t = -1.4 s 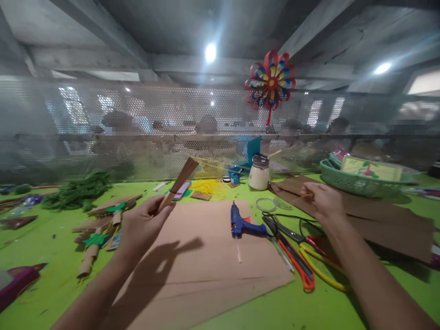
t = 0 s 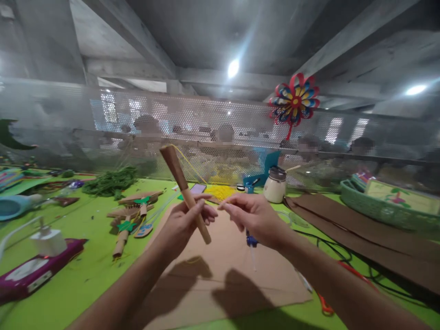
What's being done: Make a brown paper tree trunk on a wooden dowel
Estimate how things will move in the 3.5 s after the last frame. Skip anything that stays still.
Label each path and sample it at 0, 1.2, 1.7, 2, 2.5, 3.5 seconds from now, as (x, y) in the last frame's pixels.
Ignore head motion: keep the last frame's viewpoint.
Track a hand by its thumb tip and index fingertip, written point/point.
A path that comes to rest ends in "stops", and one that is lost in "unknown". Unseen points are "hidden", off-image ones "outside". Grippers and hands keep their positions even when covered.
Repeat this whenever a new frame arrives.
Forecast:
paper-wrapped dowel with brown fringe: (188, 196) (206, 181) (237, 187) (252, 195) (245, 206) (244, 205)
yellow string: (210, 194) (199, 274) (236, 275) (257, 236) (233, 185) (233, 199)
left hand: (206, 203)/(212, 200) (228, 190)/(224, 192) (260, 191)/(255, 188) (223, 202)/(219, 217) (232, 186)/(235, 181) (245, 205)/(253, 217)
right hand: (223, 207)/(220, 218) (225, 241)/(218, 225) (236, 227)/(234, 237) (252, 228)/(248, 238) (249, 241)/(243, 250) (246, 241)/(240, 249)

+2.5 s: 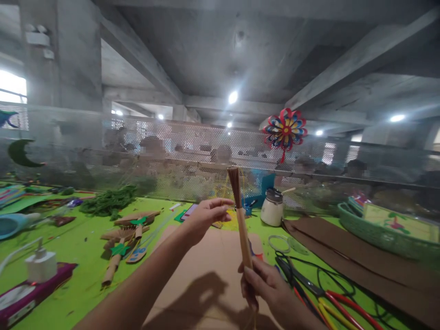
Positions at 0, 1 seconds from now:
yellow string: (230, 209) (230, 223)
left hand: (230, 210)/(233, 205) (241, 229)/(249, 242)

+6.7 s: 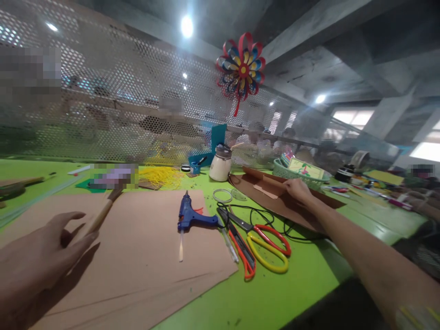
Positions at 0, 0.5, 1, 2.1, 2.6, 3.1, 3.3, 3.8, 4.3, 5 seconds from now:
small tan paper piece: (265, 192) (269, 195) (240, 168) (181, 204) (181, 212) (182, 215) (185, 220) (183, 218) (175, 209) (174, 217)
large dark brown paper sheet: (289, 190) (283, 191) (289, 204) stops
right hand: (282, 187)/(283, 183) (282, 188)/(283, 185) (262, 177)/(262, 181) (200, 210)/(200, 208) (207, 214)/(201, 212) (201, 234)/(192, 210) (204, 234)/(192, 213) (201, 243)/(192, 217) (197, 219)/(195, 221) (196, 215)/(200, 229)

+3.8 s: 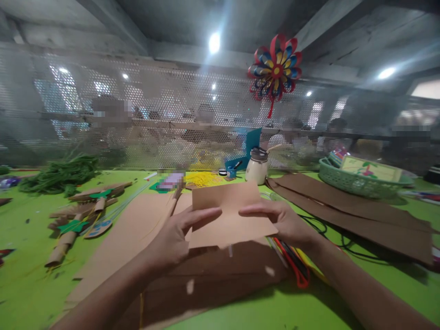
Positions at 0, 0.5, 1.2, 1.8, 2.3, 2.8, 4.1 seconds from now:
small tan paper piece: (230, 214) (223, 207) (222, 213) (223, 216) (222, 218) (223, 221) (209, 283)
left hand: (218, 248)/(222, 214) (214, 219)/(214, 214) (208, 212)/(207, 212) (207, 216)/(199, 220) (210, 215)/(196, 198) (211, 218)/(202, 214) (220, 262)/(213, 273)
right hand: (252, 238)/(242, 214) (247, 216)/(244, 217) (244, 212)/(248, 226) (246, 214)/(254, 231) (244, 213)/(249, 208) (246, 212)/(245, 199) (230, 305)/(229, 309)

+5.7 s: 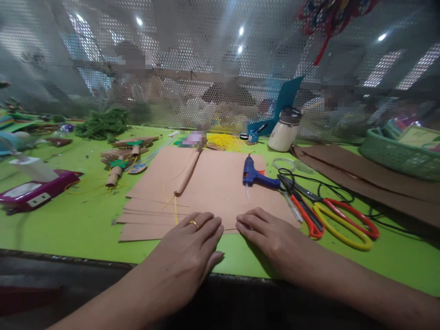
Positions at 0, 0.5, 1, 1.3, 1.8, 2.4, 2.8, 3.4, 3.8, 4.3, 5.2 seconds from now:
small tan paper piece: (230, 223) (223, 221) (224, 220) (226, 222) (221, 223) (228, 219) (235, 217) (237, 222) (234, 223) (217, 227) (217, 227)
left hand: (220, 253)/(226, 231) (191, 253)/(201, 234) (194, 227)/(197, 224) (206, 223)/(201, 212) (207, 219)/(203, 208) (213, 213)/(211, 204) (222, 212)/(213, 213) (221, 213)/(211, 217) (219, 216)/(210, 221) stops
right hand: (256, 241)/(235, 231) (276, 241)/(247, 229) (278, 241)/(249, 230) (274, 239)/(249, 228) (275, 240)/(249, 228) (266, 209)/(263, 195) (258, 206)/(263, 210) (255, 204)/(264, 212) (254, 212)/(254, 217) (233, 254)/(220, 242) (218, 270)/(208, 243)

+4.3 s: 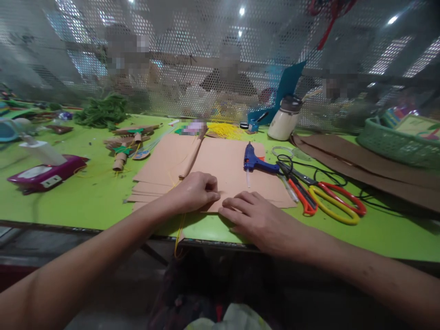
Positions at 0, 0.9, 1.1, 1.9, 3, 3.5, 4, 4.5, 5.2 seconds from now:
small tan paper piece: (219, 205) (218, 205) (218, 206) (221, 200) (214, 205) (213, 205) (215, 203) (219, 203) (230, 204)
left hand: (219, 197)/(213, 200) (217, 197)/(213, 199) (217, 197)/(213, 199) (216, 197)/(213, 199) (207, 230)/(206, 229) (205, 231)/(208, 228) (212, 231)/(213, 226) (214, 228)/(214, 228) (222, 232)/(221, 227)
right hand: (233, 226)/(221, 217) (219, 240)/(211, 218) (216, 239)/(209, 221) (211, 244)/(206, 217) (227, 247)/(221, 215) (221, 256)/(216, 221) (224, 246)/(217, 219) (240, 244)/(229, 217) (248, 241)/(237, 217)

